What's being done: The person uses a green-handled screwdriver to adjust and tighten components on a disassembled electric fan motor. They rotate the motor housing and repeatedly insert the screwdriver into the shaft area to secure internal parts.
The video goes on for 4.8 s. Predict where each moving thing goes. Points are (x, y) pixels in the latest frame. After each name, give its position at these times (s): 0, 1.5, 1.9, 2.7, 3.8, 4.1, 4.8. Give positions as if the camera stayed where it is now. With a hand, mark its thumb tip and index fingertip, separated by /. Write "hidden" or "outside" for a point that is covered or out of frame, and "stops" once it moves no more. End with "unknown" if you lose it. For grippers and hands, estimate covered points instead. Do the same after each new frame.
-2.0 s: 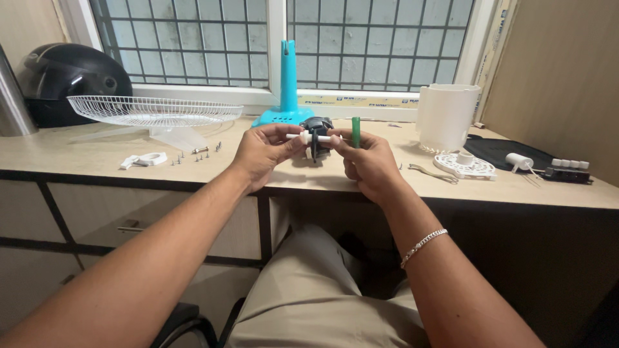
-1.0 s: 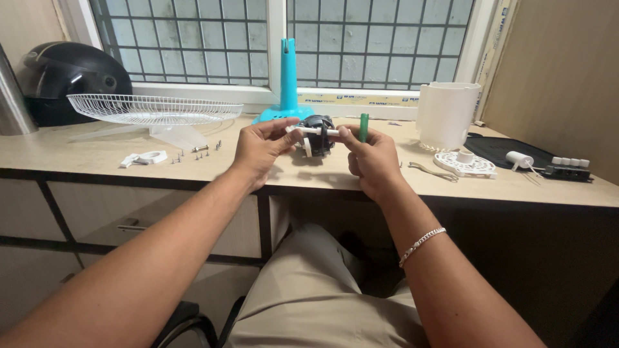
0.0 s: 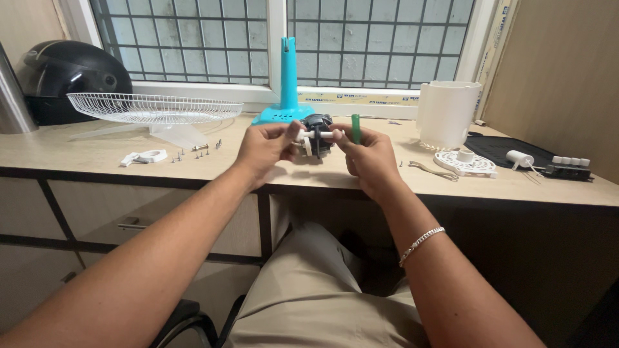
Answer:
green-handled screwdriver: (356, 133) (352, 133) (398, 131) (400, 131) (397, 130) (391, 129) (371, 131)
white oscillation pin with black gearbox cover: (317, 134) (315, 138) (360, 106) (356, 110) (347, 114) (340, 120) (325, 134)
left hand: (295, 124)/(304, 134) (301, 134)/(302, 123) (316, 151)/(310, 131) (315, 161)/(304, 136) (291, 150)/(288, 140) (285, 152)/(289, 142) (285, 153)/(292, 134)
right hand: (336, 132)/(330, 130) (333, 133)/(330, 143) (377, 115)/(367, 124) (378, 114)/(369, 125) (369, 116)/(364, 124) (363, 117)/(360, 125) (343, 127)/(341, 134)

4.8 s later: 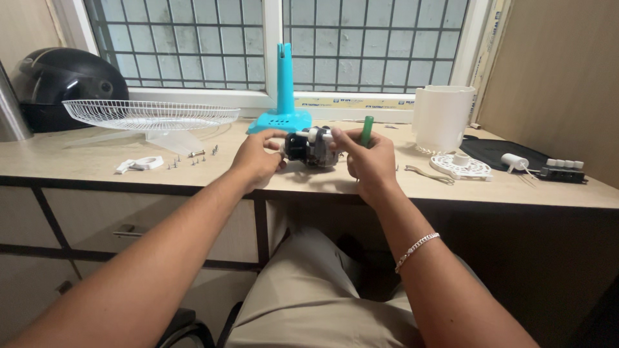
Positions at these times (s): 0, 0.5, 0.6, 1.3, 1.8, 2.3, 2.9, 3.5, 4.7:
green-handled screwdriver: (366, 135) (363, 141) (364, 142) (345, 151) (340, 147) (322, 151) (324, 151) (325, 151) (357, 149)
white oscillation pin with black gearbox cover: (320, 138) (316, 143) (316, 143) (309, 146) (301, 146) (297, 147) (302, 146) stops
left hand: (281, 157)/(288, 138) (284, 145)/(290, 141) (283, 144)/(290, 141) (284, 144)/(290, 141) (283, 146)/(289, 141) (284, 146)/(289, 143) (293, 152)/(301, 129) (303, 160)/(304, 132) (300, 171)/(304, 132)
right hand: (337, 131)/(336, 138) (327, 137)/(330, 142) (327, 139)/(330, 143) (310, 150)/(318, 150) (311, 144)/(313, 143) (304, 148)/(310, 141) (306, 146)/(314, 144) (306, 146)/(312, 155) (358, 156)/(356, 142)

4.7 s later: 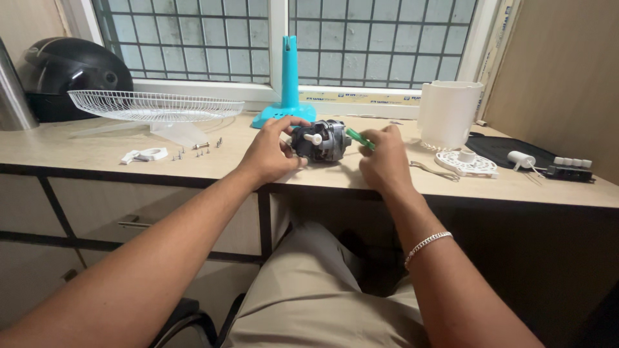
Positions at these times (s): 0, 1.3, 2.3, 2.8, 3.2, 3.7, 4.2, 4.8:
green-handled screwdriver: (365, 142) (381, 170) stops
left hand: (304, 165)/(309, 126) (304, 163)/(306, 125) (303, 164)/(306, 126) (304, 165)/(306, 125) (305, 164)/(307, 125) (304, 164)/(307, 126) (305, 162)/(307, 126) (304, 144)/(304, 123)
right hand: (363, 151)/(361, 137) (403, 162)/(412, 156) (339, 142)/(344, 142) (316, 149)/(320, 151) (318, 156)/(319, 151) (318, 155)/(319, 152) (309, 159)/(313, 152) (323, 140)/(325, 133)

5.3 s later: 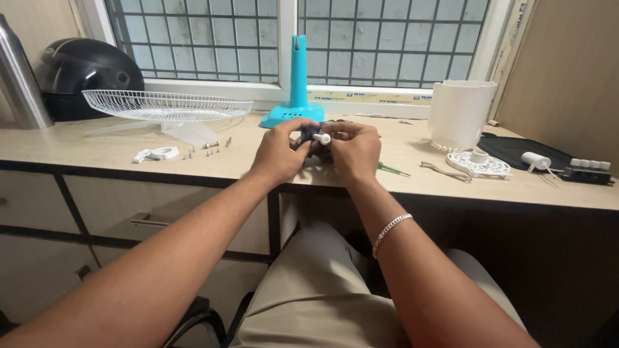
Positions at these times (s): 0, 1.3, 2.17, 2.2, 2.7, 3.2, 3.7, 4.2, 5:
green-handled screwdriver: (386, 168) (386, 168) (388, 140) (392, 136) (376, 129) (367, 128) (363, 135) stops
right hand: (326, 135)/(326, 126) (331, 122)/(338, 122) (388, 150)/(389, 144) (392, 144)/(395, 140) (366, 122)/(379, 119) (357, 122)/(355, 123) (342, 129)/(343, 136) stops

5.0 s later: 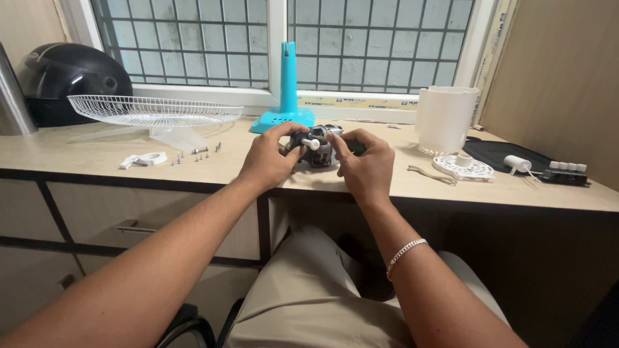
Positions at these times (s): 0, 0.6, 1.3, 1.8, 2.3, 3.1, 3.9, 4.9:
green-handled screwdriver: (349, 146) (347, 145) (344, 142) (341, 142) (349, 144) (356, 143) (380, 134) (375, 116)
black and silver fan motor: (318, 146) (318, 145) (317, 147) (318, 146) (320, 144) (319, 144) (322, 143) (335, 148)
white oscillation pin with black gearbox cover: (307, 142) (307, 142) (306, 143) (308, 144) (309, 141) (313, 146) (338, 146) (356, 144)
left hand: (304, 150)/(307, 130) (304, 151)/(306, 131) (304, 150)/(306, 132) (303, 152)/(302, 130) (304, 150)/(303, 133) (311, 156)/(300, 138) (329, 165)/(320, 140) (347, 152)/(348, 137)
right hand: (328, 135)/(334, 142) (331, 135)/(338, 139) (328, 136)/(338, 137) (322, 133)/(334, 135) (333, 137)/(338, 140) (338, 133)/(340, 137) (367, 123)/(372, 125) (361, 115)/(365, 119)

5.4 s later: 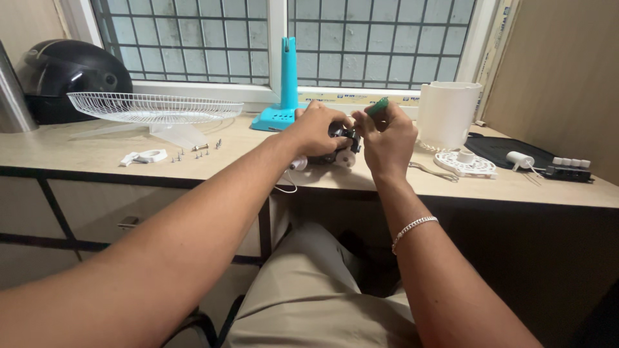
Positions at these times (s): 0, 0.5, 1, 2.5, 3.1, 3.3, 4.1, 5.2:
green-handled screwdriver: (373, 109) (375, 110) (367, 118) (379, 107) (394, 139) (380, 142) (351, 146) (347, 145)
black and silver fan motor: (336, 143) (336, 143) (336, 144) (335, 145) (324, 149) (323, 148) (318, 144) (319, 144)
white oscillation pin with black gearbox cover: (357, 139) (357, 139) (359, 144) (360, 142) (337, 148) (321, 145) (314, 142) (315, 143)
left hand: (348, 147)/(351, 128) (348, 147)/(350, 128) (350, 147)/(352, 122) (347, 167)/(346, 115) (312, 167)/(339, 141) (308, 166)/(329, 139) (292, 153)/(302, 126) (307, 148)/(306, 132)
right hand: (356, 112)/(366, 115) (356, 110)/(370, 116) (355, 123)/(358, 131) (370, 116)/(365, 120) (376, 142)/(370, 152) (363, 145)/(359, 152) (334, 146)/(328, 155) (332, 145)/(323, 153)

